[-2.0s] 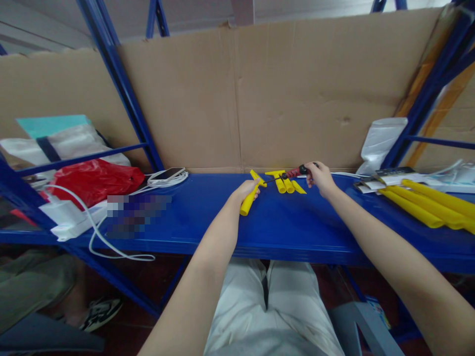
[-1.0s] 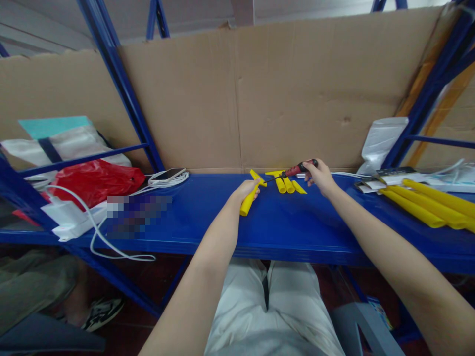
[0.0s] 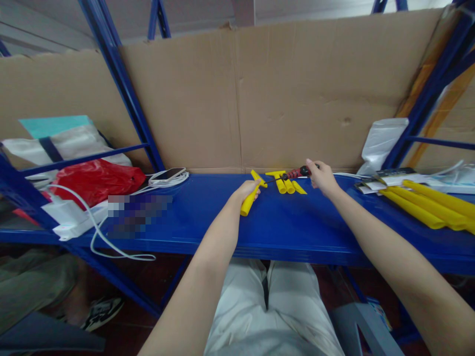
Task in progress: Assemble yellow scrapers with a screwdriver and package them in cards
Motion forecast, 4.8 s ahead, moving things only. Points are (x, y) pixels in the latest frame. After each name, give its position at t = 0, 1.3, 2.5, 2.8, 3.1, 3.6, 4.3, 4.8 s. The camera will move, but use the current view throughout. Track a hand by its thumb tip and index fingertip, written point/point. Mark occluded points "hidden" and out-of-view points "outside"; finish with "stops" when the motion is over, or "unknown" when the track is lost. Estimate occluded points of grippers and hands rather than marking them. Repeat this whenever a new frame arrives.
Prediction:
yellow T-shaped scraper: (252, 194) (252, 193) (253, 193) (255, 190) (263, 189) (268, 192) stops
red and black screwdriver: (295, 173) (294, 173) (300, 170) (294, 178) (278, 192) (278, 196) stops
left hand: (260, 179)/(262, 186) (260, 180)/(263, 186) (259, 179)/(262, 184) (263, 174)/(266, 180) (272, 170)/(276, 178) (281, 175)/(282, 183) (284, 177)/(284, 186) (284, 178)/(283, 186)
right hand: (303, 159)/(305, 167) (302, 161)/(306, 167) (312, 158)/(312, 161) (303, 162)/(302, 167) (284, 189)/(287, 188) (288, 181)/(290, 183) stops

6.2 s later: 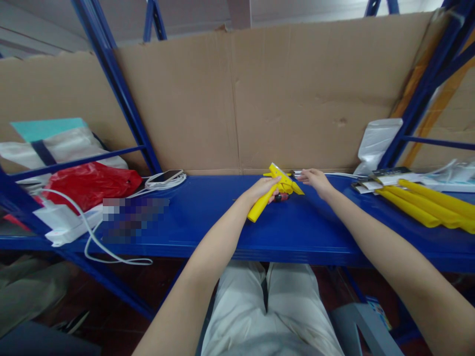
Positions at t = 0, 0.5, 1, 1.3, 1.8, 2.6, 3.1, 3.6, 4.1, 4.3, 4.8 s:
yellow T-shaped scraper: (267, 195) (269, 194) (262, 193) (261, 193) (260, 192) (258, 191) (254, 190) (254, 192) stops
red and black screwdriver: (277, 198) (277, 198) (277, 198) (277, 198) (277, 198) (271, 198) (271, 190) (291, 173) (291, 165) stops
left hand: (281, 176)/(285, 185) (279, 176)/(284, 183) (270, 181)/(271, 177) (267, 184)/(267, 177) (264, 185)/(262, 176) (263, 186)/(258, 173) (257, 184)/(250, 172) (259, 186)/(253, 175) (263, 187)/(257, 177) stops
right hand: (302, 170)/(300, 175) (294, 172)/(285, 171) (322, 172)/(314, 171) (324, 171)/(316, 172) (309, 172)/(309, 173) (277, 204)/(279, 199) (283, 191)/(286, 188) (299, 157)/(307, 165) (305, 155)/(309, 160) stops

